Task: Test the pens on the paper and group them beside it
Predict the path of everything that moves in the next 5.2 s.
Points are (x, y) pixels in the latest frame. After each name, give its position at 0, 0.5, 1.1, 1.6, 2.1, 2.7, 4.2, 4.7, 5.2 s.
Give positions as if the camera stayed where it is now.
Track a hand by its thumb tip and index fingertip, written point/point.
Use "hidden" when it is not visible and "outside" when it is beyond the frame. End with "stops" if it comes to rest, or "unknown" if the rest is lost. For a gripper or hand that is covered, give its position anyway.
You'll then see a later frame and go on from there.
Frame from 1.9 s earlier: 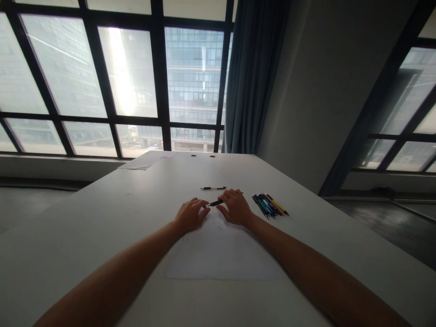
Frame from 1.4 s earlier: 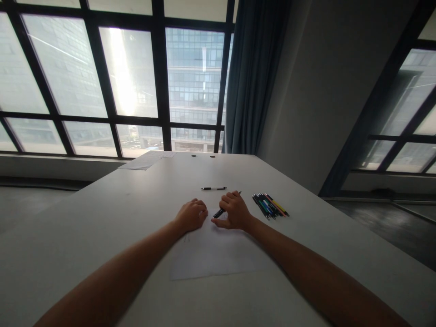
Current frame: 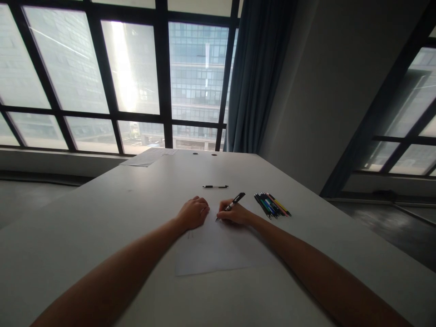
black click pen: (231, 205) (230, 204) (223, 204) (218, 206) (218, 207) (243, 185) (287, 207) stops
white pen with black grip: (215, 186) (215, 186) (215, 186) (215, 186) (215, 186) (215, 186) (217, 189) (209, 196) (212, 201)
left hand: (210, 209)/(210, 212) (210, 209)/(210, 212) (218, 219)/(222, 203) (218, 223)/(222, 212) (219, 224)/(223, 210) (205, 215)/(217, 210) (204, 213)/(211, 214) (209, 198)/(211, 195) (211, 204)/(213, 201)
right hand: (215, 217)/(221, 215) (218, 218)/(223, 218) (226, 197)/(221, 185) (220, 198)/(216, 188) (219, 198)/(216, 187) (240, 182)/(241, 170) (225, 192)/(223, 191) (213, 208)/(211, 204) (223, 207)/(222, 201)

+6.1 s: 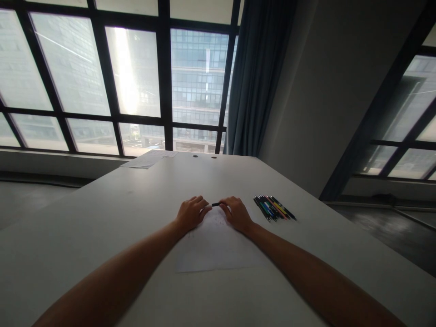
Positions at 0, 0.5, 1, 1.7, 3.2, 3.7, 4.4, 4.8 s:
white pen with black grip: (209, 206) (206, 208) (205, 206) (205, 207) (195, 208) stops
right hand: (220, 204)/(219, 205) (220, 203)/(221, 215) (218, 206)/(218, 204) (218, 207)/(218, 204) (222, 204)/(221, 204) (220, 206)/(220, 205) (233, 200)/(228, 200) (236, 202)/(231, 200)

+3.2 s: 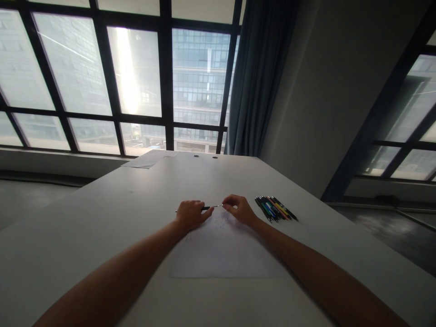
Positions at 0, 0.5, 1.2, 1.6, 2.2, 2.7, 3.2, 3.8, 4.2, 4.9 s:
thin ink refill: (213, 207) (214, 205) (216, 212) (216, 213) (216, 213) (217, 214) (216, 214) (216, 215) (216, 212) (226, 200)
left hand: (213, 209)/(202, 213) (215, 210)/(203, 210) (207, 211)/(211, 209) (207, 212)/(210, 210) (210, 210)/(211, 209) (212, 215)/(208, 217) (215, 215)/(207, 218) (216, 218)/(208, 217) (214, 212)/(207, 216) (211, 209)/(205, 214)
right hand: (223, 205)/(223, 204) (222, 206)/(222, 206) (234, 201)/(230, 201) (237, 203)/(232, 201) (220, 207)/(218, 208) (230, 199)/(229, 200) (232, 205)/(233, 207) (235, 200)/(234, 200) (219, 212)/(218, 214) (233, 200)/(234, 202)

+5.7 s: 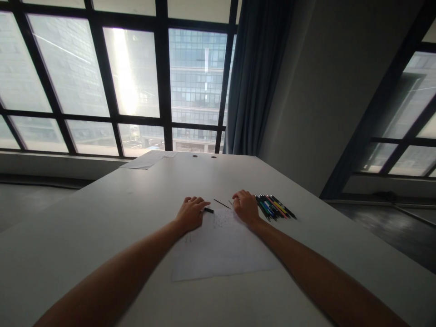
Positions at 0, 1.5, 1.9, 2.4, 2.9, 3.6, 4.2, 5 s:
thin ink refill: (223, 204) (224, 200) (214, 202) (213, 203) (214, 203) hidden hidden hidden
left hand: (200, 212)/(211, 204) (200, 202)/(206, 201) (204, 204)/(209, 204) (204, 206)/(210, 204) stops
right hand: (237, 199)/(234, 201) (233, 200)/(231, 202) (225, 202)/(221, 195) (229, 200)/(228, 202) (224, 202)/(223, 205) (220, 201)/(217, 200) (224, 203)/(222, 202) (220, 205)/(218, 204)

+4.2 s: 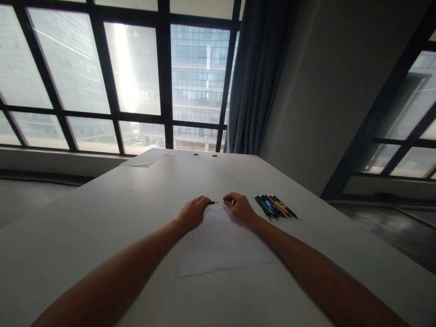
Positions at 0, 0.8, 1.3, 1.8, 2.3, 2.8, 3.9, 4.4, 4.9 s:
white pen with black grip: (202, 204) (202, 205) (204, 205) (205, 207) (207, 206) (207, 205) (229, 209) (228, 211) (235, 200)
right hand: (226, 201)/(223, 201) (222, 203)/(219, 203) (220, 204)/(218, 206) (218, 207)/(220, 208) (218, 206)/(220, 209) (221, 202)/(223, 209) (215, 226)/(224, 219) (214, 221)/(224, 217) (219, 203)/(224, 204)

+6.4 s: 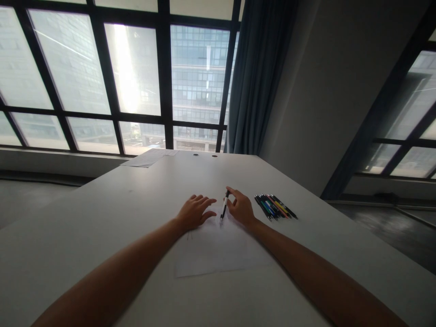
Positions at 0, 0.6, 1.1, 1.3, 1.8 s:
white pen with black grip: (224, 207) (221, 207) (223, 203) (242, 190) (288, 205)
left hand: (216, 213)/(216, 203) (220, 222)/(225, 214) (212, 212)/(227, 209) (213, 212)/(221, 207) (210, 212)/(213, 210)
right hand: (226, 197)/(225, 187) (222, 199)/(223, 188) (224, 193)/(223, 187) (240, 182)/(241, 172) (282, 198)/(279, 198)

